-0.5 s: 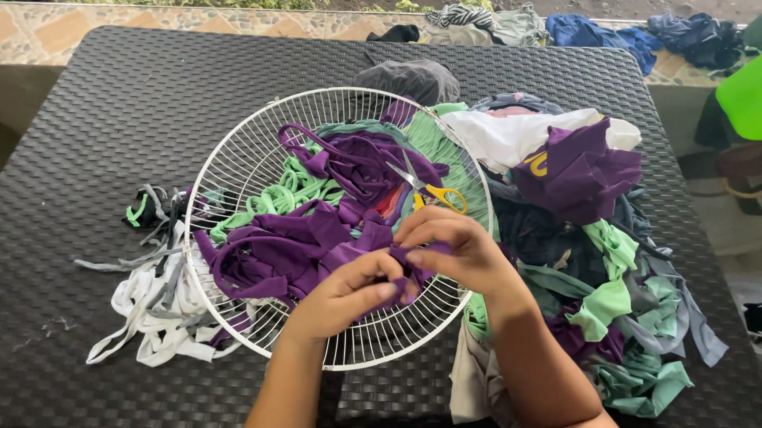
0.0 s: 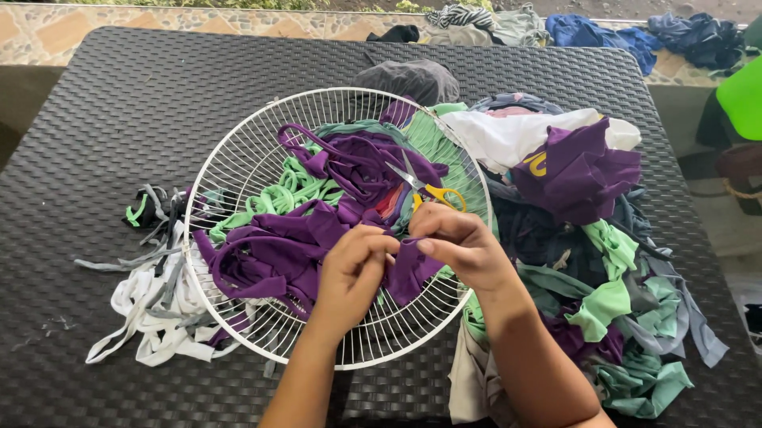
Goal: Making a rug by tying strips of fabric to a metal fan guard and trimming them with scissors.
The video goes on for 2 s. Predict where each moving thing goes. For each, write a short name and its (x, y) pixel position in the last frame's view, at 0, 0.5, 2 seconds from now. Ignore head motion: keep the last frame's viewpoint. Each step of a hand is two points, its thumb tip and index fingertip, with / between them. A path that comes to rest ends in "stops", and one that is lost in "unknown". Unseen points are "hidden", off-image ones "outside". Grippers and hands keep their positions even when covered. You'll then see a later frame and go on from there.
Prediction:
left hand: (381, 253)/(394, 250) (406, 277)/(402, 269) (370, 245)/(375, 235)
right hand: (424, 247)/(419, 244) (416, 249)/(408, 246) (432, 225)/(438, 219)

